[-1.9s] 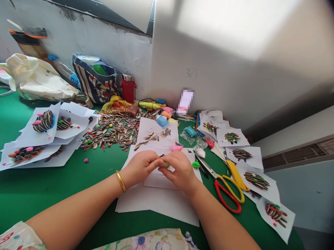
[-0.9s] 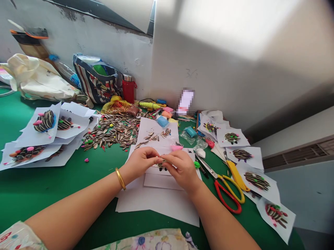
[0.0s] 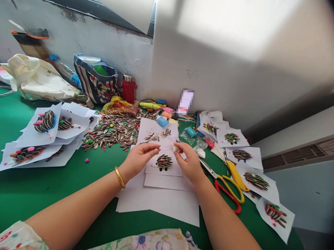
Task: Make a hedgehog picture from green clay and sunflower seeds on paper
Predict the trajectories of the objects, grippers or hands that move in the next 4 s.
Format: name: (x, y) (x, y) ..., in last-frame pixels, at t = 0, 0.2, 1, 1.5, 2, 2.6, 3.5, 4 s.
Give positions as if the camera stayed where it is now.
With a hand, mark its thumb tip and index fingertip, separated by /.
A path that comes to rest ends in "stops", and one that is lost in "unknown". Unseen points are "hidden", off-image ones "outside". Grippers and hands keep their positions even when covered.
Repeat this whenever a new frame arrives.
pale green clay ball: (175, 149) (175, 149) (172, 154) (166, 158) hidden hidden hidden hidden
left hand: (160, 151)/(160, 147) (160, 151)/(160, 147) (167, 164)/(171, 159) (166, 169)/(168, 169) (166, 167)/(171, 161) (160, 152)/(160, 155) (166, 160)/(160, 168) (164, 157)/(162, 165)
right hand: (176, 152)/(173, 144) (176, 154)/(175, 144) (174, 157)/(175, 153) (168, 160)/(164, 154) (173, 156)/(171, 152) (178, 156)/(176, 153) (164, 166)/(161, 162) (169, 162)/(163, 157)

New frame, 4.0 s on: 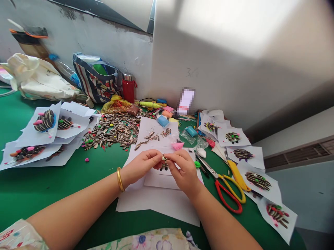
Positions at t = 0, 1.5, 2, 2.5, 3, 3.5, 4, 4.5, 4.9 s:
bright green clay lump: (197, 165) (197, 165) (197, 165) (195, 164) (181, 150) (165, 160) (168, 162) stops
left hand: (164, 156)/(162, 165) (158, 149)/(159, 157) (157, 149)/(158, 158) (152, 142)/(156, 144) (158, 150)/(158, 145) (167, 161)/(165, 158) (166, 161)/(166, 159) (163, 158)/(162, 162) (164, 160)/(163, 164)
right hand: (169, 161)/(163, 156) (167, 157)/(165, 157) (168, 156)/(165, 155) (193, 165)/(196, 163) (182, 152)/(181, 147) (165, 165)/(164, 160) (169, 164)/(166, 161) (167, 165)/(165, 161) (167, 164)/(163, 163)

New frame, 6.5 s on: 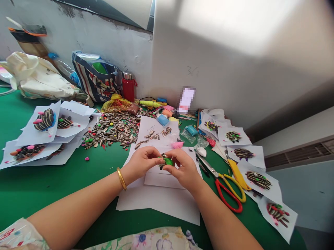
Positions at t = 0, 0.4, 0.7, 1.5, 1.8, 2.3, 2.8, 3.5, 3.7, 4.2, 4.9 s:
bright green clay lump: (169, 162) (180, 149) (189, 154) (186, 156) stops
left hand: (163, 160)/(161, 161) (161, 152)/(160, 149) (160, 148)/(161, 151) (159, 148)/(157, 147) (157, 145)/(155, 152) (158, 145)/(158, 150) (161, 150)/(159, 155) (161, 151)/(163, 158) (157, 149)/(159, 150) stops
right hand: (163, 167)/(164, 157) (180, 153)/(178, 144) (189, 155)/(190, 154) (177, 169)/(173, 171) (185, 153)/(179, 148) (187, 153)/(180, 142) (176, 156)/(170, 149) (171, 158)/(170, 158) (174, 157)/(173, 157) (171, 159)/(168, 158) (173, 157)/(171, 157)

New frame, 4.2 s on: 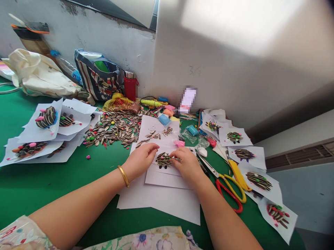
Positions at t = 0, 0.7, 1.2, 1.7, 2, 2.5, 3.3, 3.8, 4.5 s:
bright green clay lump: (187, 156) (187, 156) (187, 156) (187, 157) (188, 153) (167, 161) (169, 162) (170, 162) (178, 152)
left hand: (156, 150)/(159, 149) (157, 150)/(160, 149) (156, 148)/(159, 148) (157, 150)/(159, 151) (158, 150)/(160, 151) (166, 162)/(163, 164) (165, 160)/(164, 162) (163, 153)/(162, 157) (162, 148)/(161, 150)
right hand: (172, 159)/(169, 157) (174, 156)/(172, 157) (178, 158)/(181, 155) (187, 152)/(186, 154) (187, 155)/(188, 155) (168, 163)/(166, 161) (170, 165)/(167, 163) (171, 165)/(168, 162) (179, 155)/(177, 152)

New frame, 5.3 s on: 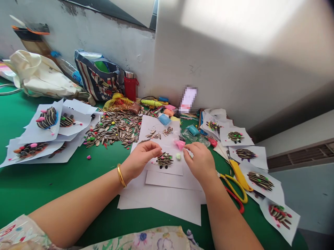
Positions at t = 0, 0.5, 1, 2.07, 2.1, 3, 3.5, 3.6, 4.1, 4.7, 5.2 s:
left hand: (162, 149)/(160, 151) (162, 150)/(163, 144) (162, 149)/(162, 144) (168, 160)/(168, 152) (168, 161)/(168, 152) (156, 150)/(158, 148) (157, 150)/(158, 148) (157, 150)/(158, 148) (156, 150)/(158, 147) (156, 150)/(158, 148) (163, 155)/(161, 154)
right hand: (186, 150)/(184, 149) (181, 152)/(177, 150) (180, 153)/(176, 151) (165, 163)/(161, 165) (165, 163)/(161, 165) (170, 161)/(167, 162) (169, 162)/(166, 162) (170, 161)/(168, 161) (183, 157)/(187, 155) (179, 160)/(180, 155) (179, 156)/(179, 154)

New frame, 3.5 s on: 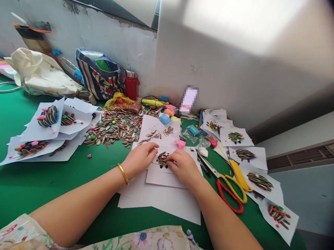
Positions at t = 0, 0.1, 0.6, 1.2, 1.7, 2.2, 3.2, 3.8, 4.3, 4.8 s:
bright green clay lump: (188, 157) (188, 157) (188, 157) (185, 157) (180, 152) (170, 163) (173, 162) (175, 160) (174, 160) (187, 149)
left hand: (157, 150)/(159, 148) (158, 150)/(159, 148) (157, 149)/(159, 147) (157, 149)/(159, 147) (164, 154)/(162, 153) (166, 161)/(162, 166) (166, 160)/(165, 161) (164, 156)/(166, 156) (166, 155)/(169, 159) (161, 146)/(161, 145)
right hand: (169, 161)/(166, 161) (170, 160)/(168, 160) (183, 157)/(187, 155) (179, 160)/(180, 155) (180, 156)/(179, 154) (166, 166)/(163, 160) (169, 164)/(167, 163) (172, 161)/(170, 161) (170, 161)/(167, 158) (182, 151)/(181, 147)

